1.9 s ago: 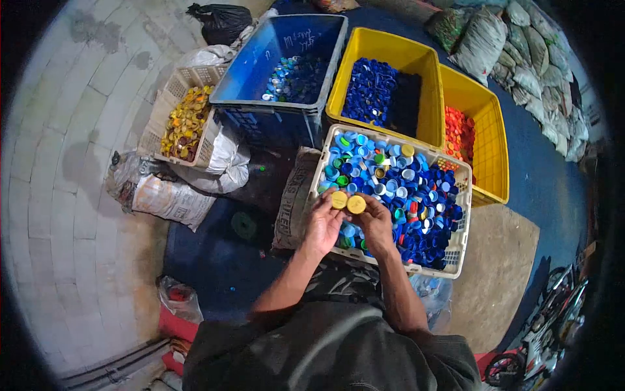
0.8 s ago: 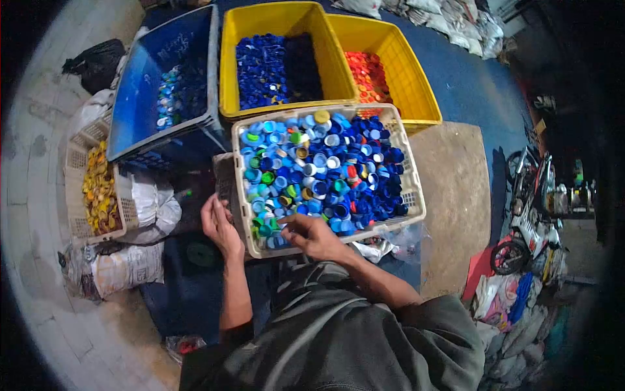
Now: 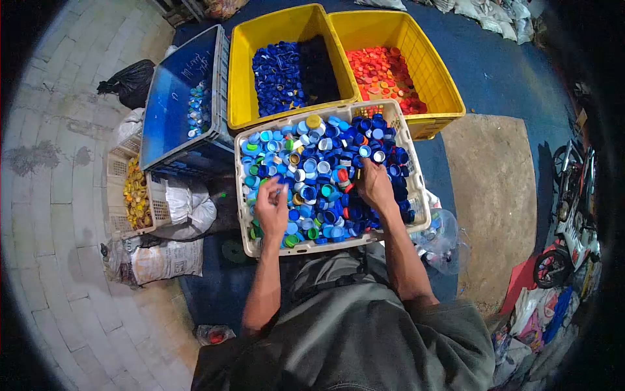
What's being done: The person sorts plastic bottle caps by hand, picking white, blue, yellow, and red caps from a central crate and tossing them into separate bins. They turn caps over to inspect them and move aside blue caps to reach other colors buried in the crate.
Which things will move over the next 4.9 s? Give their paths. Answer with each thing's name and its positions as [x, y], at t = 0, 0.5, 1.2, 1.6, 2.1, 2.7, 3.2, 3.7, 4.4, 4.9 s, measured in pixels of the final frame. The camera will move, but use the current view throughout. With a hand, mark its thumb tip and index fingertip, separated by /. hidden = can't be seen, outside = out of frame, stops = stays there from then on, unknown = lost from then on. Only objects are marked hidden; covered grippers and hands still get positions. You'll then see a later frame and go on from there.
bunch of gold caps: hidden [367, 195] [359, 188] [350, 179] [341, 168] [342, 184] hidden hidden hidden hidden
bunch of gold caps: hidden hidden [295, 155] [253, 197] [264, 197] [277, 198] hidden hidden [271, 208] [269, 208]
left hand: [285, 188]/[278, 180] [300, 152]/[303, 138] [296, 163]/[294, 145] [255, 202]/[253, 191] [271, 186]/[266, 181] [289, 199]/[281, 188] [252, 216]/[257, 220] [282, 210]/[280, 211] [289, 218]/[282, 218] [281, 208]/[279, 205]
right hand: [359, 177]/[363, 165] [366, 200]/[374, 181] [359, 181]/[355, 177] [311, 124]/[314, 111] [341, 149]/[333, 150] [323, 183]/[327, 186] [290, 157]/[293, 157] [307, 164]/[307, 160] [309, 186]/[307, 179] [314, 175]/[312, 169]

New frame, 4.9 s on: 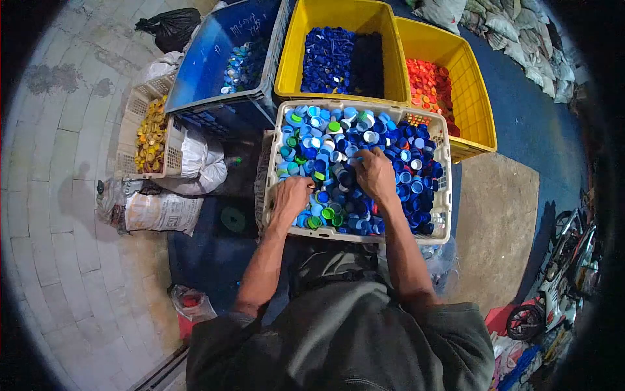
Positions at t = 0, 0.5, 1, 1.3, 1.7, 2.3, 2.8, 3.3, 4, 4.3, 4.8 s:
bunch of gold caps: hidden hidden [357, 164] [360, 191] [356, 201] [347, 184] [217, 183] hidden hidden hidden hidden
bunch of gold caps: [305, 184] [304, 183] [299, 195] [299, 195] [299, 195] [300, 195] [211, 193] hidden hidden hidden hidden
red bottle cap: [384, 174] [384, 174] [384, 174] [384, 174] [384, 174] [384, 174] [384, 174] [384, 174] [384, 174] [385, 171] [437, 214]
left hand: [314, 187]/[312, 184] [299, 177]/[297, 175] [301, 172]/[307, 180] [334, 182]/[331, 197] [334, 191]/[334, 200] [280, 181]/[299, 172] [193, 193]/[203, 181] [164, 180]/[175, 173] [328, 169]/[326, 158] [366, 196]/[369, 179] [378, 189]/[399, 176]
right hand: [359, 163]/[358, 157] [334, 133]/[335, 136] [340, 164]/[340, 161] [345, 188]/[342, 181] [338, 201]/[344, 187] [360, 186]/[348, 161] [217, 192]/[210, 179] [192, 163]/[192, 153] [393, 177]/[407, 178] [380, 171]/[392, 164] [446, 206]/[443, 198]

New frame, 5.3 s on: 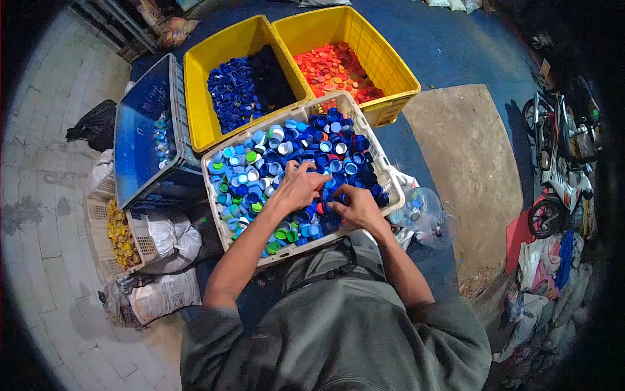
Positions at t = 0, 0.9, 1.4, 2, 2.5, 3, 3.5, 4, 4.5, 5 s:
dark blue bottle cap: hidden [302, 194] [301, 200] [286, 201] [278, 211] [268, 215] [270, 220] [283, 219] [296, 218] [291, 201]
orange bottle cap: hidden hidden hidden hidden hidden [272, 215] [275, 219] [284, 225] [295, 215] [295, 200]
left hand: [316, 195]/[328, 177] [302, 208]/[298, 182] [302, 208]/[294, 190] [281, 198]/[281, 203] [294, 213]/[287, 193] [280, 218]/[283, 206] [283, 232]/[293, 214] [288, 232]/[294, 232] [287, 213]/[293, 215] [293, 210]/[296, 204]
right hand: [332, 207]/[339, 196] [299, 199]/[304, 204] [305, 185]/[291, 196] [292, 195]/[287, 202] [285, 197]/[281, 198] [295, 229]/[276, 211] [288, 236]/[280, 218] [288, 236]/[281, 221] [284, 220]/[292, 204] [291, 210]/[289, 194]

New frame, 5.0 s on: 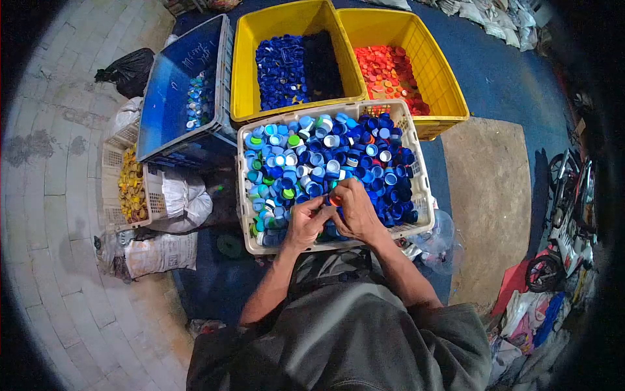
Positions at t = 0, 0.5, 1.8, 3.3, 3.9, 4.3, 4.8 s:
dark blue bottle cap: [333, 200] [313, 195] [327, 198] hidden hidden hidden hidden
orange bottle cap: [337, 200] [318, 197] [342, 197] hidden hidden hidden hidden
left hand: [333, 210]/[335, 203] [314, 199]/[319, 186] [333, 210]/[328, 185] [336, 207]/[342, 196] [303, 192]/[313, 191] [290, 190]/[309, 187] [301, 191]/[313, 188]
right hand: [331, 209]/[334, 193] [322, 212]/[325, 189] [335, 211]/[336, 196] [359, 209]/[358, 197] [386, 217]/[391, 213] [374, 218]/[384, 215] [371, 217]/[377, 216]

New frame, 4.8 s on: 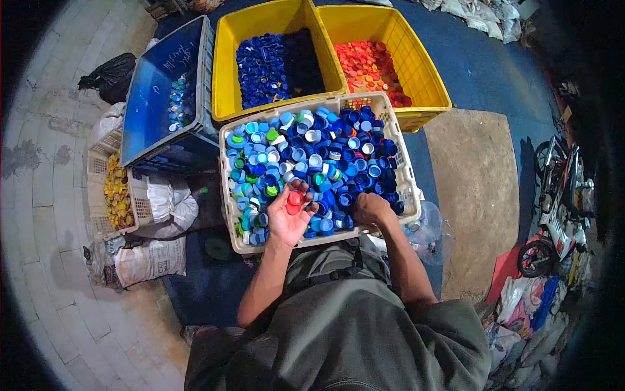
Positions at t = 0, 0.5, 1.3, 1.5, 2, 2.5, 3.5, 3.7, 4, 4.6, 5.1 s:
bunch of red caps: [294, 202] [294, 210] [299, 211] [301, 211] [320, 202] [333, 185] hidden hidden hidden hidden hidden
red bottle cap: hidden hidden [332, 213] [330, 213] [343, 196] [357, 187] hidden hidden hidden hidden hidden
bunch of light blue caps: hidden hidden hidden hidden hidden hidden hidden hidden hidden [326, 169] [307, 172]
left hand: [284, 187]/[296, 183] [291, 193]/[298, 189] [315, 197]/[318, 198] [301, 192]/[307, 195] [320, 186]/[322, 183] [331, 181]/[334, 171] [235, 177]/[250, 171] [252, 187]/[251, 179] [257, 189]/[251, 181] [274, 165]/[270, 155] [226, 185]/[232, 181]
right hand: [356, 210]/[362, 209] [345, 235]/[343, 227] [343, 199]/[348, 200] [335, 219]/[343, 208] [329, 197]/[329, 187] [359, 196]/[357, 174] [350, 166]/[354, 164] [320, 157]/[318, 150] [305, 160]/[290, 152] [323, 175]/[326, 156] [288, 175]/[277, 159]

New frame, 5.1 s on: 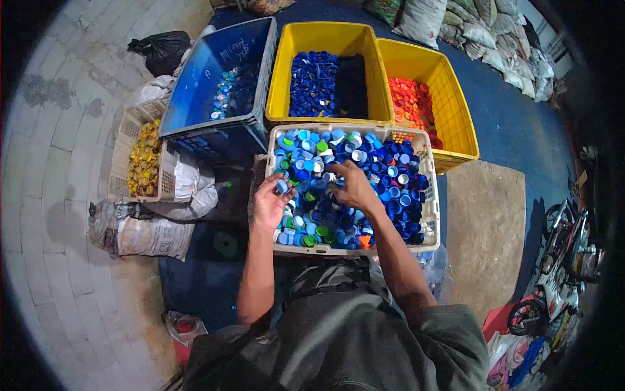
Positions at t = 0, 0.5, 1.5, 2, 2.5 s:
bunch of light blue caps: [281, 187] [292, 192] [279, 196] [271, 199] [272, 197]
bunch of light blue caps: [352, 186] [334, 185] [324, 182] [319, 180] [283, 195]
left hand: [276, 179]/[281, 177] [302, 193]/[294, 179] [298, 196]/[288, 184] [257, 186]/[267, 184] [252, 183]/[266, 181]
right hand: [335, 184]/[329, 168] [333, 185]/[338, 188] [315, 166]/[321, 166] [319, 167]/[313, 167] [283, 204]/[279, 184]

